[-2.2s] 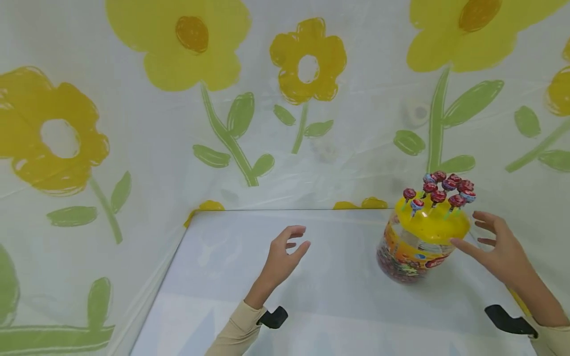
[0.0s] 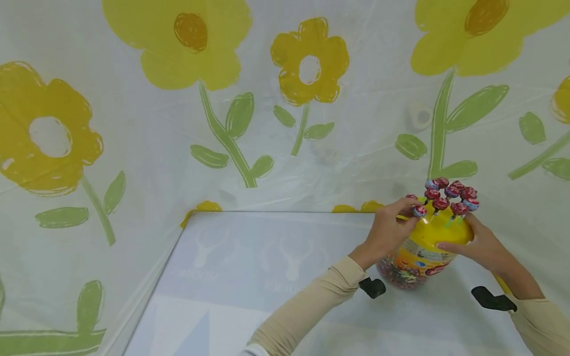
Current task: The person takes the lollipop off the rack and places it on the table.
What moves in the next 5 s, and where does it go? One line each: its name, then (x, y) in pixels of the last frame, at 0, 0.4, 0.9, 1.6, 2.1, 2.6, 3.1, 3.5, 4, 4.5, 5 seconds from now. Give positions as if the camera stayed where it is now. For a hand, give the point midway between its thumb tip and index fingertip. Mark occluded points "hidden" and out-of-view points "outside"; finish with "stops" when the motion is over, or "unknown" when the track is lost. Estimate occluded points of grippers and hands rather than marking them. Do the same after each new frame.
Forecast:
blue lollipop with yellow stick: (419, 211) (414, 204) (377, 210) (333, 215) (311, 226) (297, 237) (284, 248) (275, 249) stops
left hand: (422, 212) (415, 206) (378, 211) (335, 218) (313, 228) (298, 239) (283, 251) (274, 252) (267, 252) (271, 244) (292, 229)

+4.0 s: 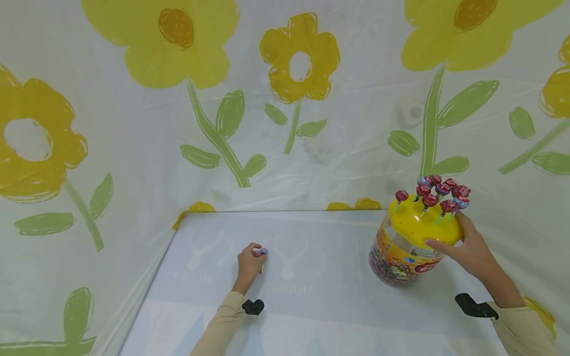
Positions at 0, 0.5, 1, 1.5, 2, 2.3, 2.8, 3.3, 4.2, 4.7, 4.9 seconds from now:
red lollipop with green stick: (401, 196) (401, 196) (401, 196) (401, 196) (401, 196) (401, 196) (401, 196) (401, 196) (392, 185) (366, 194) (358, 196)
left hand: (261, 252) (265, 244) (285, 229) (310, 217) (331, 211) (346, 207) (373, 200) (396, 200) (393, 187) (368, 196) (361, 198)

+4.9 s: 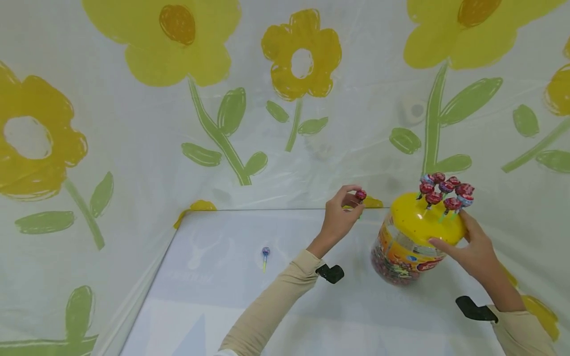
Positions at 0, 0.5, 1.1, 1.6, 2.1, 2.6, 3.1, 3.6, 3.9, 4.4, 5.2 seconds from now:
red lollipop with green stick: (361, 195) (341, 205) (314, 215) (294, 231) (286, 243) (285, 250) stops
left hand: (363, 197) (343, 207) (315, 217) (295, 233) (286, 246) (283, 253) (282, 247) (297, 225) (314, 213) (342, 203) (396, 201)

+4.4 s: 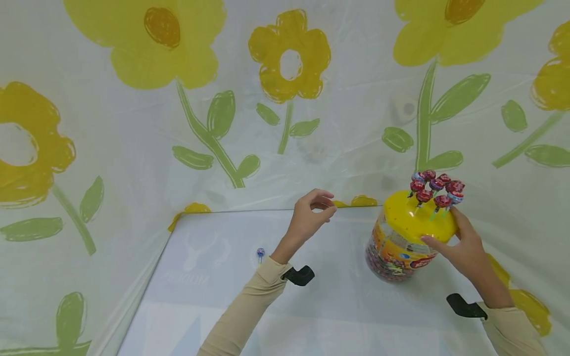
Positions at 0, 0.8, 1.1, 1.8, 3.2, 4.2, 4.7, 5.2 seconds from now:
red lollipop with yellow stick: (423, 196) (423, 196) (423, 196) (425, 197) (364, 200) (325, 226) (309, 237) (300, 245)
left hand: (334, 204) (387, 201) (407, 200) (424, 199) (368, 203) (330, 229) (314, 239) (304, 248)

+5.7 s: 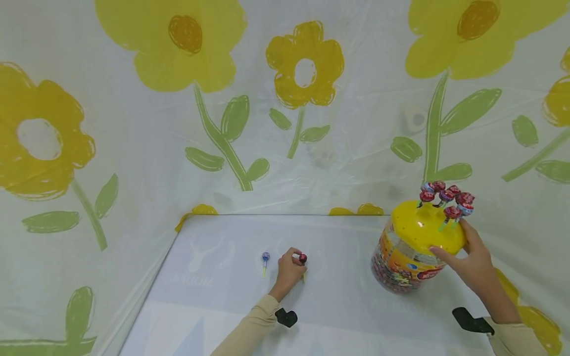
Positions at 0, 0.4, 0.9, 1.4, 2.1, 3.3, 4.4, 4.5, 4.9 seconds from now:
red lollipop with yellow stick: (303, 258) (305, 257) (317, 257) stops
red lollipop with yellow stick: (427, 196) (427, 196) (427, 196) (427, 196) (427, 196) (427, 196) (421, 185) (417, 187) (400, 189)
left hand: (302, 262) (301, 265) (308, 250) (327, 229) (358, 211) (420, 196) (422, 186) (418, 186) (402, 190)

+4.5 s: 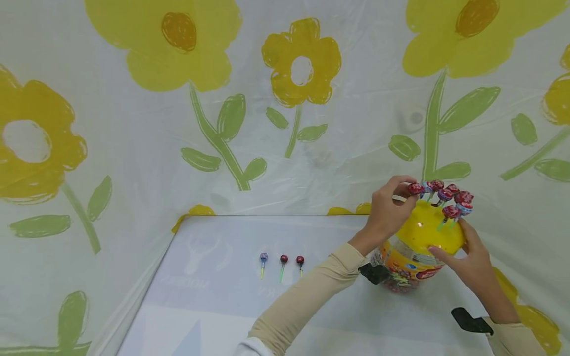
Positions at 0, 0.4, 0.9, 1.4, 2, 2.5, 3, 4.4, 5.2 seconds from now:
red lollipop with yellow stick: (416, 189) (399, 192) (376, 200) (357, 212) (336, 231) (327, 246) (321, 256) (319, 260) (320, 274)
left hand: (417, 189) (401, 192) (378, 202) (358, 213) (337, 232) (328, 246) (322, 258) (319, 260) (329, 240)

